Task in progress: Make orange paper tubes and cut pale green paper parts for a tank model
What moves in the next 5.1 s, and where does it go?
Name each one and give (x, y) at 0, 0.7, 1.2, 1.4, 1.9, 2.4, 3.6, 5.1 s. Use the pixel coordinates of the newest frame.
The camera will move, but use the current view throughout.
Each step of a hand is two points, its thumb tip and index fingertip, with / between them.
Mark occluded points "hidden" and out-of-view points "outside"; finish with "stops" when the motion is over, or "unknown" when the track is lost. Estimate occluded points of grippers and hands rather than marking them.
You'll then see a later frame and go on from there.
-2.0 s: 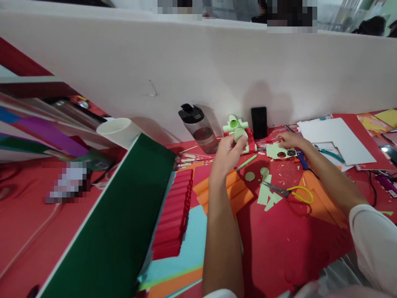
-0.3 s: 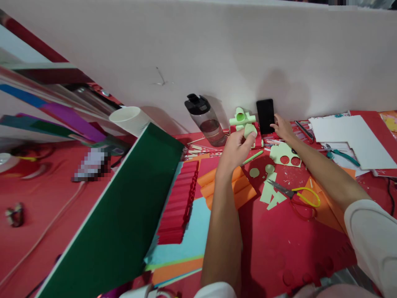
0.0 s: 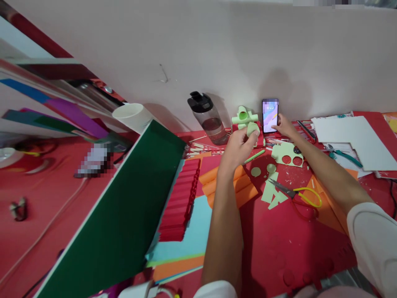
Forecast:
pale green paper disc: (253, 130) (256, 137) (256, 140) (257, 139) (257, 139) (256, 142) (260, 138) (265, 140)
scissors with yellow and red handles: (292, 194) (292, 194) (292, 194) (292, 194) (292, 194) (292, 194) (292, 194) (281, 186)
pale green paper sheet with round holes: (287, 154) (287, 154) (287, 154) (287, 154) (287, 154) (287, 154) (301, 178) (294, 172)
left hand: (257, 132)/(253, 143) (259, 140)/(253, 148) (259, 142)/(253, 151) (259, 142)/(254, 150) (259, 142)/(251, 150) (257, 145)/(248, 149) (260, 139)/(256, 145) (266, 141)/(258, 144)
right hand: (271, 127)/(273, 119) (271, 130)/(274, 118) (271, 128)/(274, 118) (270, 130)/(274, 118) (270, 130)/(274, 120) (274, 128)/(279, 117) (298, 168)/(296, 164) (292, 194)/(284, 193)

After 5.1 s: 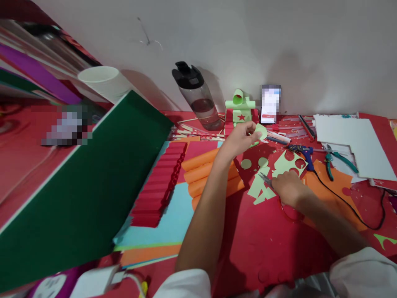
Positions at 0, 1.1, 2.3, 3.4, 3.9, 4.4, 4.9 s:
pale green paper disc: (260, 132) (259, 127) (285, 143) (262, 123) stops
scissors with yellow and red handles: (270, 184) (291, 169) (288, 134) (280, 138) stops
left hand: (261, 133)/(252, 135) (264, 127)/(254, 131) (291, 141)/(282, 144) (269, 117)/(263, 125) stops
right hand: (281, 193)/(274, 191) (286, 176)/(285, 173) (273, 144)/(278, 129) (275, 144)/(269, 140) stops

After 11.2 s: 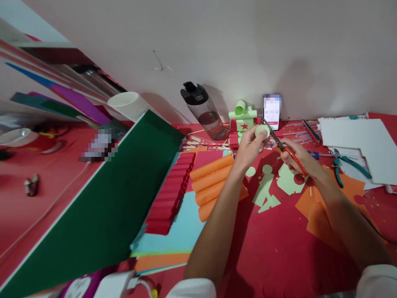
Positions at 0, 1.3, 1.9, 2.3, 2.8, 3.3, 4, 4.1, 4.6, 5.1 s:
pale green paper disc: (262, 132) (263, 135) (263, 158) (258, 161) (258, 160) (257, 162) (256, 165) (255, 166) hidden hidden
scissors with yellow and red handles: (280, 145) (280, 145) (289, 145) (296, 154) (298, 177) (308, 168) (287, 207) stops
left hand: (268, 129)/(267, 138) (269, 134)/(269, 142) (265, 160)/(258, 164) (255, 174)/(254, 173) (250, 170)/(253, 172) (255, 173)/(260, 166) unknown
right hand: (277, 150)/(272, 148) (275, 153)/(272, 150) (283, 152)/(282, 149) (289, 167)/(291, 162) (303, 187)/(298, 181) (312, 180)/(312, 175) (294, 205)/(287, 205) (293, 204)/(289, 206) (295, 178)/(294, 175) (296, 177)/(291, 165)

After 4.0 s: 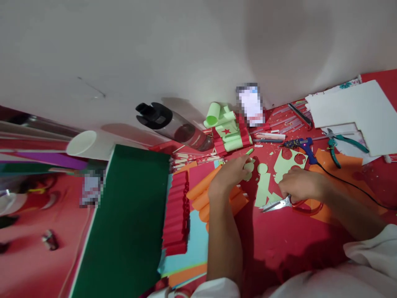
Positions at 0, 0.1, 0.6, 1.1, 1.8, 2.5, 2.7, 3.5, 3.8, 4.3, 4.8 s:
pale green paper sheet with round holes: (288, 163) (288, 163) (284, 169) (285, 170) (279, 170) (272, 170) (272, 171) (269, 149) (270, 158) (272, 164) (269, 163)
right hand: (295, 198)/(288, 198) (294, 197)/(291, 199) (292, 169)/(291, 165) (293, 168)/(286, 155) (283, 168)/(283, 168) (269, 167)/(279, 168) (271, 166)/(279, 167) (283, 149)/(276, 127) (271, 166)/(271, 154) (276, 165)/(274, 156) (278, 164)/(274, 153)

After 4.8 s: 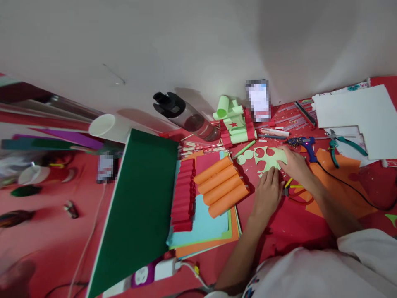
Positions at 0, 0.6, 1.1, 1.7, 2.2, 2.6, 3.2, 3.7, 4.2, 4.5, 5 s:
right hand: (279, 160)/(276, 149) (285, 169)/(275, 166) (290, 159)/(285, 158) (283, 172)/(271, 167) (289, 172)/(278, 166) (291, 174)/(281, 170) (292, 168)/(286, 171) (286, 173)/(274, 166) (286, 172)/(275, 166) (283, 168)/(273, 166) (243, 153)/(238, 155)

